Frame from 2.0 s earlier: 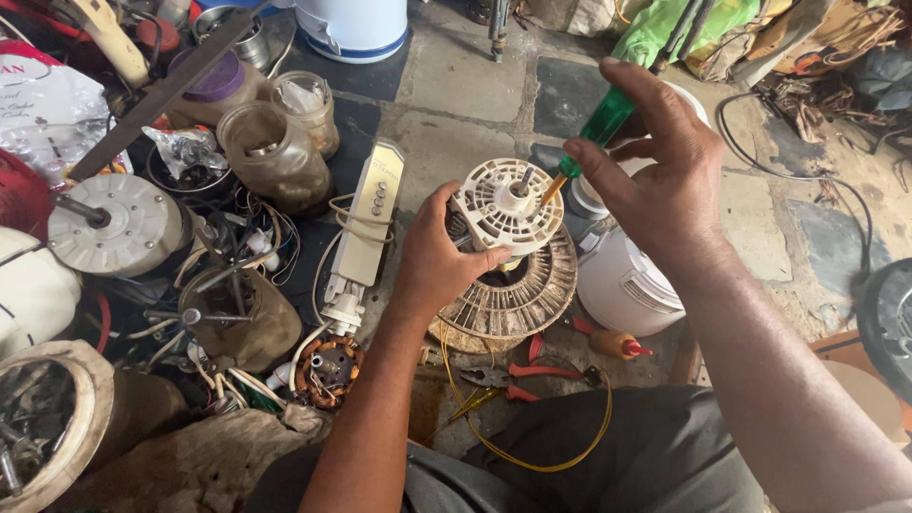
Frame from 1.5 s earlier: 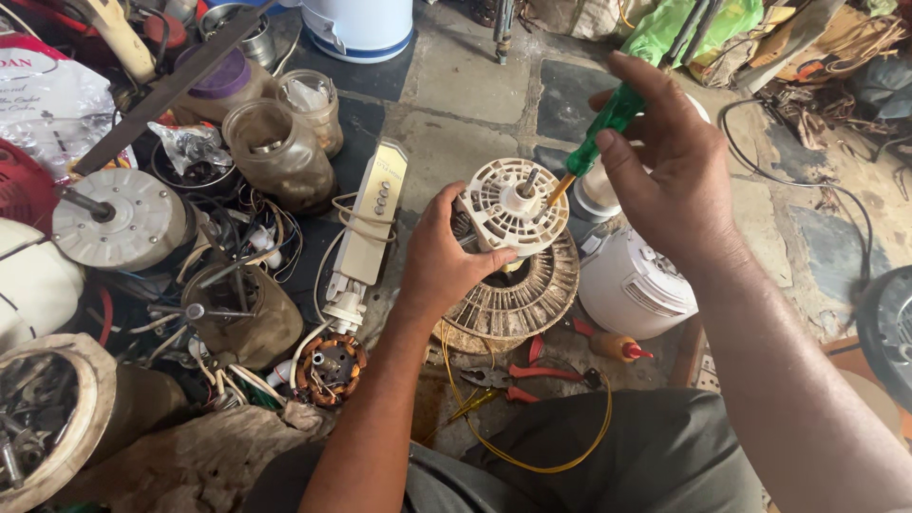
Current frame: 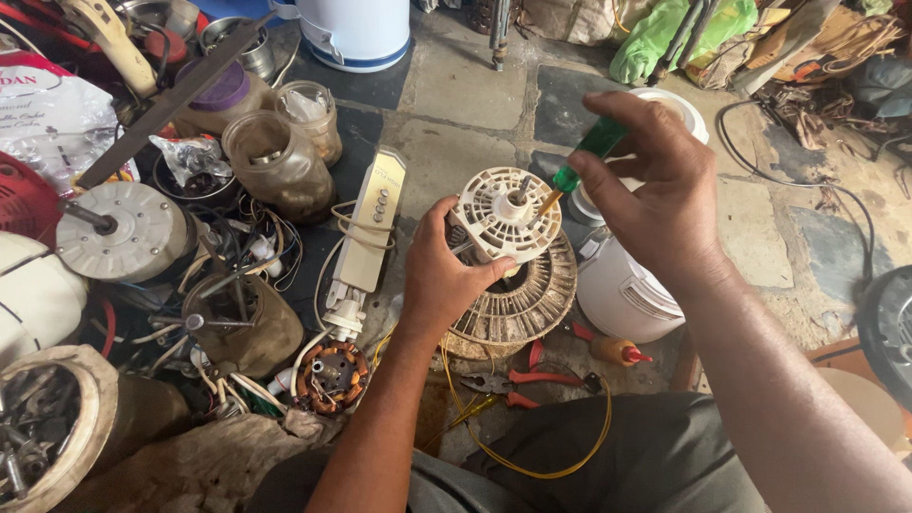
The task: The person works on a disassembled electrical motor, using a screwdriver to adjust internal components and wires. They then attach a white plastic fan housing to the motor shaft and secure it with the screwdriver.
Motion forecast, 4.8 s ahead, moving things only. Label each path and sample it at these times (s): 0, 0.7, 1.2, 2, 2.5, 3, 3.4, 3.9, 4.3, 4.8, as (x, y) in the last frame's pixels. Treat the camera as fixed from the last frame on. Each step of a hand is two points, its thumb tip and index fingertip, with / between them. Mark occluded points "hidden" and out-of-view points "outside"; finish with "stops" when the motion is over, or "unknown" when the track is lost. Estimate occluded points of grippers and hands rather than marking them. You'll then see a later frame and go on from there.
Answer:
green-handled screwdriver: (577, 165) (580, 163) (583, 160) (607, 169) (709, 184) (562, 253) (571, 260) (597, 264) (602, 288) (590, 284)
fan motor with white slotted plastic housing: (509, 237) (509, 237) (508, 236) (516, 240) (516, 239) (521, 239) (527, 237) (528, 236) (517, 234) (507, 241)
left hand: (512, 262)/(456, 200) (511, 261)/(455, 198) (513, 262)/(457, 198) (511, 263)/(464, 196) (509, 261)/(458, 198) (519, 257)/(469, 198) (520, 255)/(473, 196) (522, 259)/(474, 195) (518, 260)/(463, 191) (430, 209)/(453, 192)
right hand: (579, 161)/(595, 101) (585, 154)/(605, 88) (591, 153)/(610, 83) (609, 160)/(637, 103) (729, 158)/(757, 121) (526, 271)/(546, 220) (530, 274)/(561, 216) (566, 249)/(575, 218) (577, 210)/(570, 205) (568, 218)/(556, 209)

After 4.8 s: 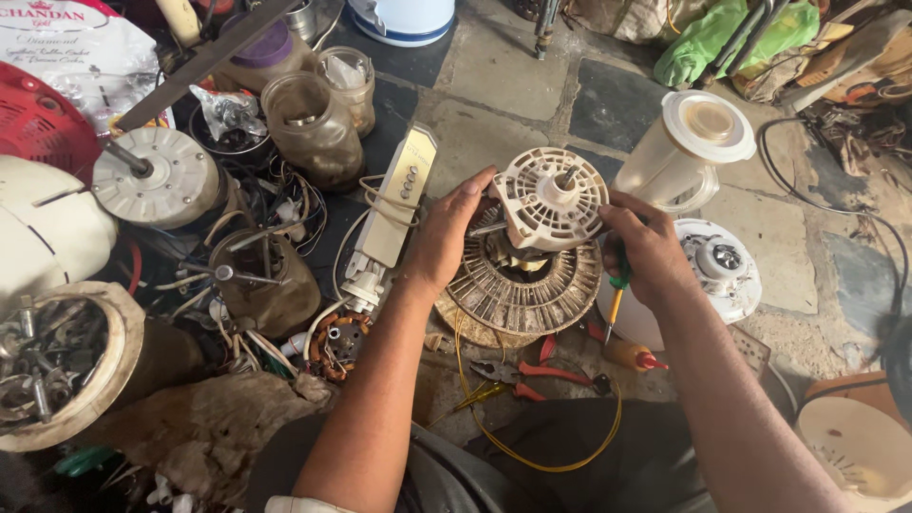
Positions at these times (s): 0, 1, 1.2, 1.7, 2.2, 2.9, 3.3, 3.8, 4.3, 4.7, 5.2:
green-handled screwdriver: (620, 279) (616, 289) (608, 294) (673, 275) (711, 188) (665, 194) (653, 208) (666, 207) (661, 194) (659, 190) (663, 166)
left hand: (470, 182)/(492, 168) (537, 255)/(495, 175) (535, 253)/(492, 177) (541, 253)/(500, 175) stops
right hand: (607, 209)/(594, 199) (606, 214)/(593, 209) (590, 240)/(591, 214) (674, 246)/(691, 204) (747, 157)/(802, 132) (677, 173)/(717, 159) (656, 200)/(698, 173) (679, 192)/(720, 174) (675, 175)/(716, 160) (672, 167)/(712, 150) (674, 117)/(718, 109)

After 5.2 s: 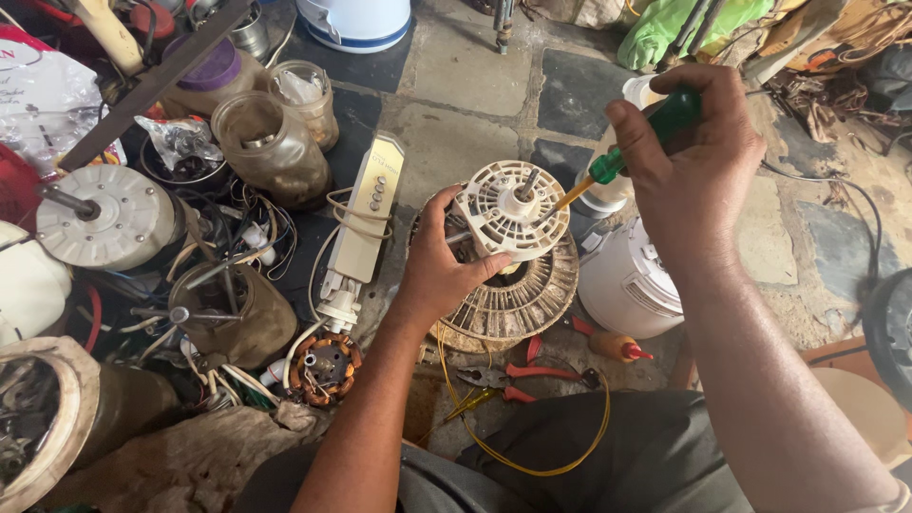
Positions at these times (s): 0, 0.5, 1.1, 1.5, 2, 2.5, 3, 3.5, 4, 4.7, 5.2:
green-handled screwdriver: (613, 162) (619, 164) (620, 164) (615, 164) (630, 162) (630, 164) (644, 186) (649, 188) (657, 180) (596, 258) (566, 296)
right hand: (617, 113)/(659, 101) (631, 111)/(672, 102) (635, 109)/(673, 102) (622, 106)/(664, 103) (653, 98)/(688, 92) (664, 106)/(690, 103) (701, 128)/(717, 135) (703, 130)/(724, 137) (720, 123)/(740, 124) (541, 230)/(544, 214) (514, 274)/(526, 223)

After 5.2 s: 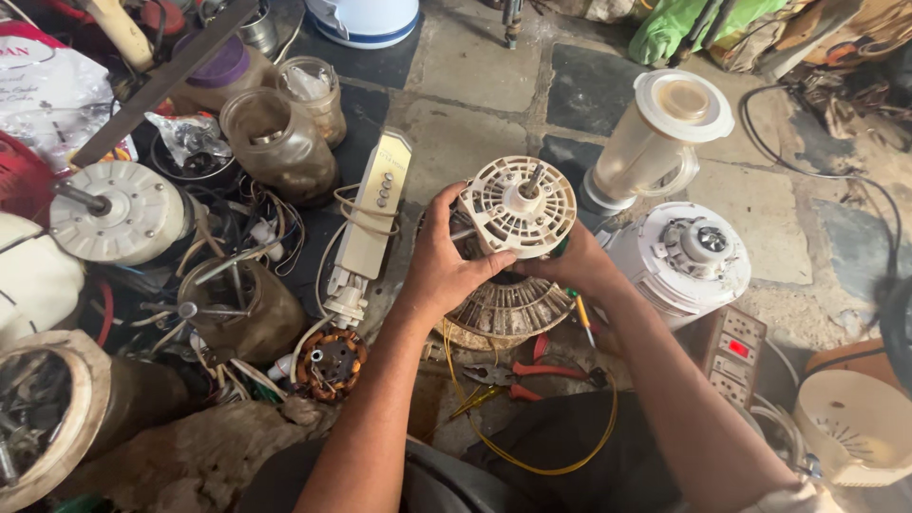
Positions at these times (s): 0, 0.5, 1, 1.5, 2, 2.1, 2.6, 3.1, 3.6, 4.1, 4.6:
green-handled screwdriver: (573, 291) (602, 272) (562, 376) (554, 401) (639, 327) (633, 275) (708, 190) (708, 211) (709, 232) (698, 230) (683, 227)
fan motor with white slotted plastic housing: (516, 231) (518, 231) (518, 235) (525, 251) (537, 230) (537, 225) (527, 224) stops
left hand: (512, 258)/(462, 185) (513, 257)/(464, 183) (515, 262)/(469, 186) (508, 279)/(480, 192) (516, 276)/(484, 186) (516, 275)/(483, 187) (505, 268)/(469, 196) (501, 262)/(470, 189) stops
right hand: (521, 269)/(533, 218) (577, 265)/(600, 230) (555, 311)/(579, 283) (557, 337)/(580, 313) (643, 270)/(642, 255) (636, 226)/(633, 206) (736, 181)/(748, 158) unknown

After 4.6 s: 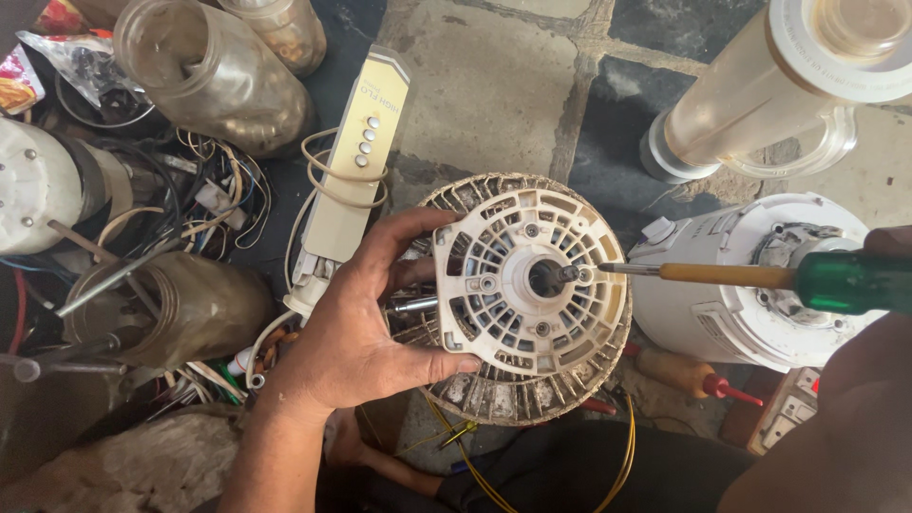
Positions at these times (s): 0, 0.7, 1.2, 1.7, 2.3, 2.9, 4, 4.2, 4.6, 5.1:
green-handled screwdriver: (812, 279) (777, 278) (749, 263) (733, 274) (738, 262) (734, 266) (889, 276) (804, 352) (733, 342) (725, 332)
fan motor with white slotted plastic housing: (530, 285) (529, 284) (528, 291) (518, 307) stops
right hand: outside/(867, 290) (898, 288)/(872, 245) (847, 283)/(875, 221) (849, 273)/outside (903, 255)/outside (856, 260)/outside outside outside (826, 367)/outside (756, 346)/outside

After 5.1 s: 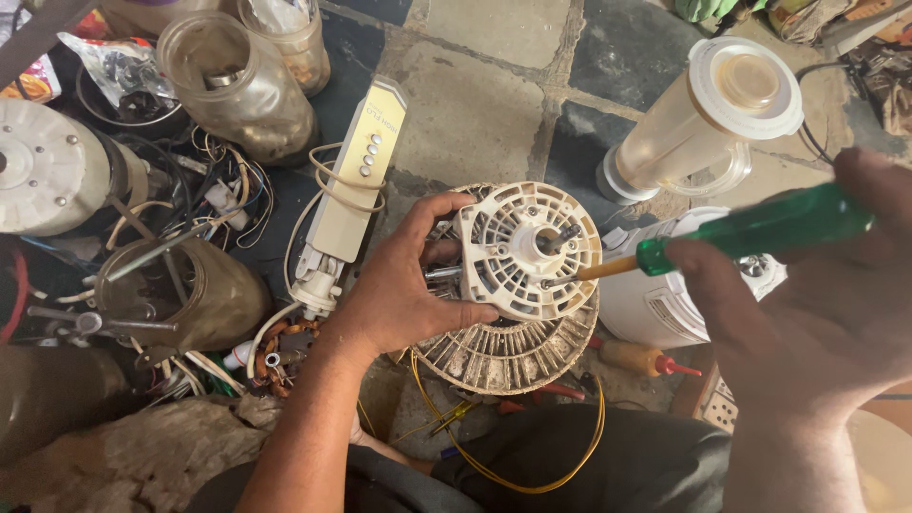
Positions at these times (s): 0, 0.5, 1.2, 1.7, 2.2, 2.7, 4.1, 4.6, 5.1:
green-handled screwdriver: (673, 252) (653, 256) (670, 221) (680, 256) (669, 255) (660, 255) (640, 256) (652, 243) (641, 245)
right hand: (691, 260)/(835, 186) (700, 261)/(828, 158) (684, 253)/(761, 193) (751, 264)/(833, 207) (712, 263)/(834, 191) (709, 267)/(808, 195) (679, 262)/(772, 179) (696, 242)/(785, 185) (687, 244)/(777, 170)

